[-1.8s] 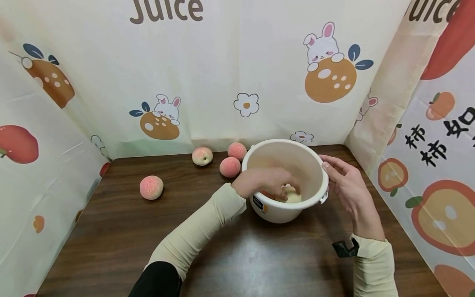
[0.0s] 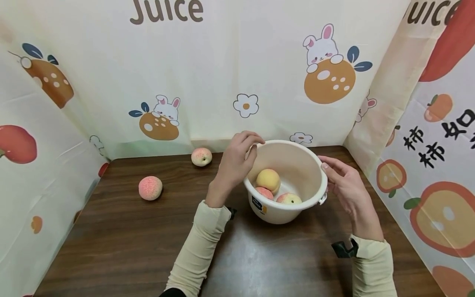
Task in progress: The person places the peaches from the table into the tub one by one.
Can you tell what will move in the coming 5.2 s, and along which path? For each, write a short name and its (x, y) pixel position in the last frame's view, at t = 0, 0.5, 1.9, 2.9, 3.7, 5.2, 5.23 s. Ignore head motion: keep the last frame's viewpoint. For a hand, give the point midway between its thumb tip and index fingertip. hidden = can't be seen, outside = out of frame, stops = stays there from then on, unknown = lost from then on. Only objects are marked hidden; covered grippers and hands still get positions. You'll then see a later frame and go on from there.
pink peach: (230, 168) (230, 168) (230, 168) (230, 168) (230, 168) (228, 151) (228, 150)
left hand: (259, 145) (249, 146) (237, 164) (238, 167) (238, 168) (238, 147) (239, 146)

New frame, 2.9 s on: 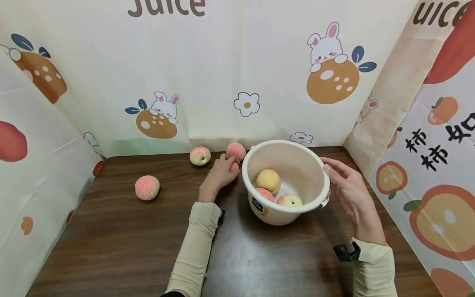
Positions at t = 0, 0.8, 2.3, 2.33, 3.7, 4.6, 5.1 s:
pink peach: (231, 168) (231, 168) (230, 151) (230, 150) (259, 157) (270, 171) (266, 179)
left hand: (238, 167) (238, 168) (240, 147) (240, 146) (273, 157) (275, 177) (274, 189)

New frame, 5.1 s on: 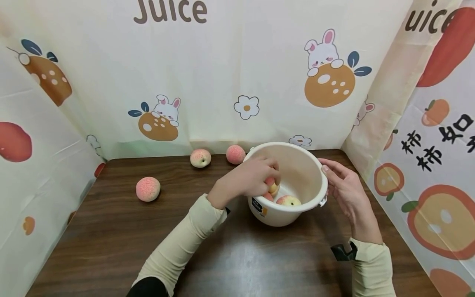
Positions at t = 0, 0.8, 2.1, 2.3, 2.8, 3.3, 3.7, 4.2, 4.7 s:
left hand: (273, 189) (271, 188) (274, 194) (276, 191) (281, 178) (277, 156) (261, 138) (249, 133) (249, 136)

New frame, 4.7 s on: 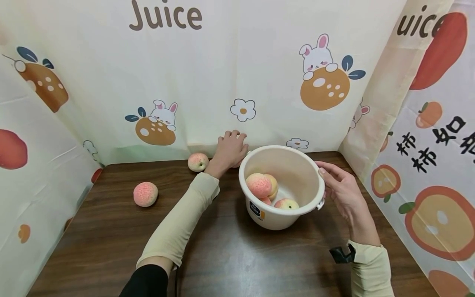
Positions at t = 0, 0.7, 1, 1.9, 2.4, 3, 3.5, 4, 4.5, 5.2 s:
pink peach: hidden hidden hidden hidden hidden hidden (234, 171) (233, 172) (231, 163) (229, 153)
left hand: (246, 139) (246, 150) (243, 156) (241, 161) (245, 165) (246, 169) (242, 173) (240, 173) (238, 163) (236, 153)

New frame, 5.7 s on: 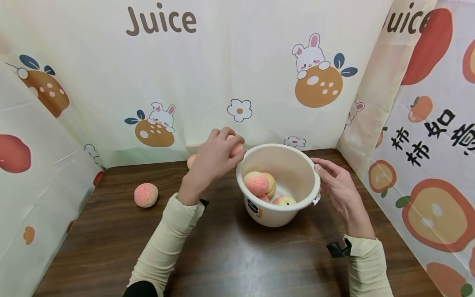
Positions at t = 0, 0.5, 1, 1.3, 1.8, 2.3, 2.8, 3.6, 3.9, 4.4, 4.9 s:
pink peach: (234, 148) (249, 153) (268, 165) (279, 175) (288, 190) (287, 193) (285, 195) (282, 196) (280, 197) (277, 198) (274, 198)
left hand: (241, 148) (258, 155) (277, 168) (289, 177) (300, 190) (298, 197) (297, 201) (292, 205) (294, 200) (294, 188) (277, 179)

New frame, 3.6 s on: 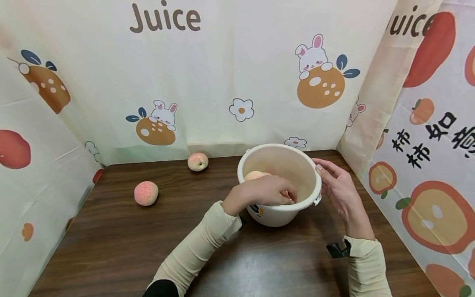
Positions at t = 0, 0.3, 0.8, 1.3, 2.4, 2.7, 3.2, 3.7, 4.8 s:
left hand: (294, 205) (296, 200) (296, 188) (279, 179) (223, 149) (217, 150) (211, 154) (199, 157) (202, 159)

